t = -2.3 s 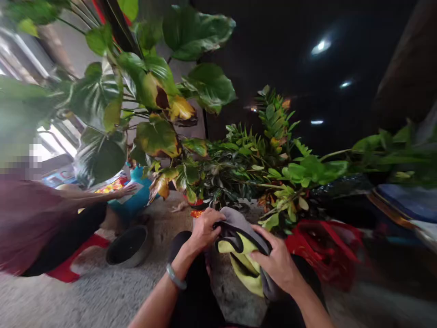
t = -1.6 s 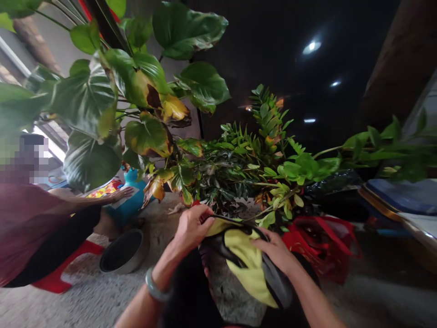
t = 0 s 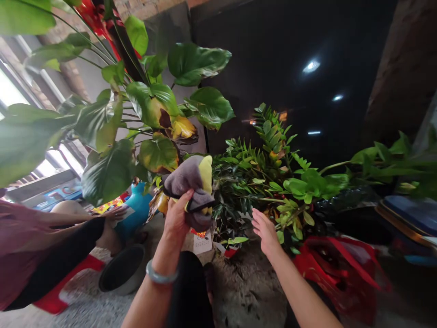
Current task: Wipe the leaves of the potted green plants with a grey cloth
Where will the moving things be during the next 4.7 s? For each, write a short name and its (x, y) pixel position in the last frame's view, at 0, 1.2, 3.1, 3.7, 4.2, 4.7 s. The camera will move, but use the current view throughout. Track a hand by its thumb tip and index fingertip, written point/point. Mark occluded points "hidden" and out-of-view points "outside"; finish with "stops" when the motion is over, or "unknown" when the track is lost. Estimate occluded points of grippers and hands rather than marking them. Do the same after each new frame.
grey and yellow cloth: (193, 191) (218, 216) hidden (228, 228) (224, 238) (222, 242)
left hand: (195, 189)/(190, 186) (214, 212)/(215, 212) unknown
right hand: (252, 212)/(251, 210) (254, 224)/(247, 222) (261, 232)/(251, 231) (261, 233)/(253, 234) stops

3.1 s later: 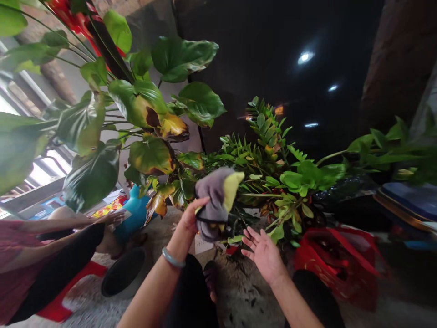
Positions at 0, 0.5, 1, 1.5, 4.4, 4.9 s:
grey and yellow cloth: hidden (225, 226) (222, 237) (220, 241) (240, 273) (247, 252)
right hand: (259, 228)/(250, 228) (259, 230)/(252, 231) (260, 231)/(253, 231) (260, 231)/(252, 231) (279, 212)/(281, 215) (283, 212)/(288, 214)

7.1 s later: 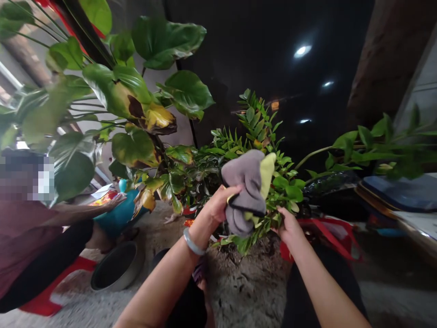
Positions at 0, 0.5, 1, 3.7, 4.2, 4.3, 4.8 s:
grey and yellow cloth: (246, 190) (241, 195) (226, 194) (180, 191) (174, 209) (185, 207) (192, 197)
left hand: (249, 189)/(249, 188) (242, 194)/(241, 192) (223, 194)/(222, 191) (172, 191)/(172, 191) (172, 207)/(171, 203) (184, 203)/(183, 201) (190, 200)/(188, 200)

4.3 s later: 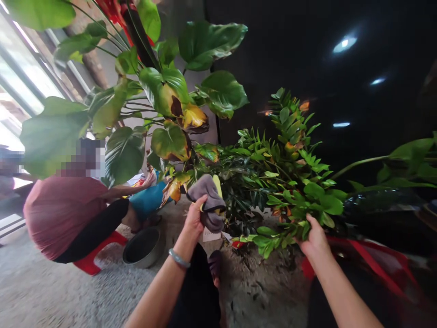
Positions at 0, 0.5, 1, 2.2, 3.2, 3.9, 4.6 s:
grey and yellow cloth: (208, 202) (217, 194) (232, 186) hidden (270, 175) (257, 212) (221, 167)
left hand: (208, 199)/(207, 196) (214, 196)/(212, 196) (231, 188)/(230, 189) unknown

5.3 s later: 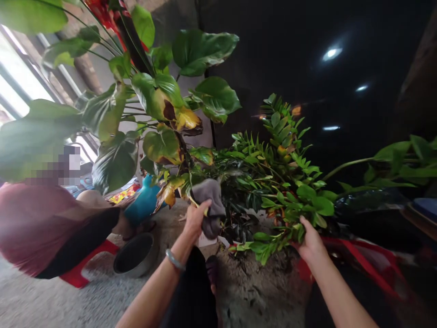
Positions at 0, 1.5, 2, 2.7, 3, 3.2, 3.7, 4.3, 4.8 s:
grey and yellow cloth: (210, 206) (236, 192) (285, 209) (262, 236) (273, 210) (271, 252) (279, 274) (280, 250) (255, 238)
left hand: (214, 201)/(210, 200) (235, 191)/(235, 191) (283, 201)/(281, 202) (260, 237)/(258, 225) (279, 226)/(275, 221) (278, 245)/(275, 239) (278, 274)/(281, 263) (267, 253)/(268, 244) (260, 234)/(258, 226)

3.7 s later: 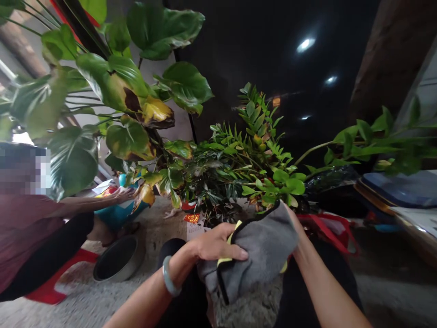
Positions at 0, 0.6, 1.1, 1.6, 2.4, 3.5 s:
grey and yellow cloth: (251, 253) (252, 232) (231, 225) (221, 232) (199, 188) (189, 202)
left hand: (250, 253)/(254, 244) (240, 237)/(242, 229) (235, 220)/(234, 213) (223, 230)/(222, 221) (204, 196)/(200, 191) (196, 203)/(191, 202)

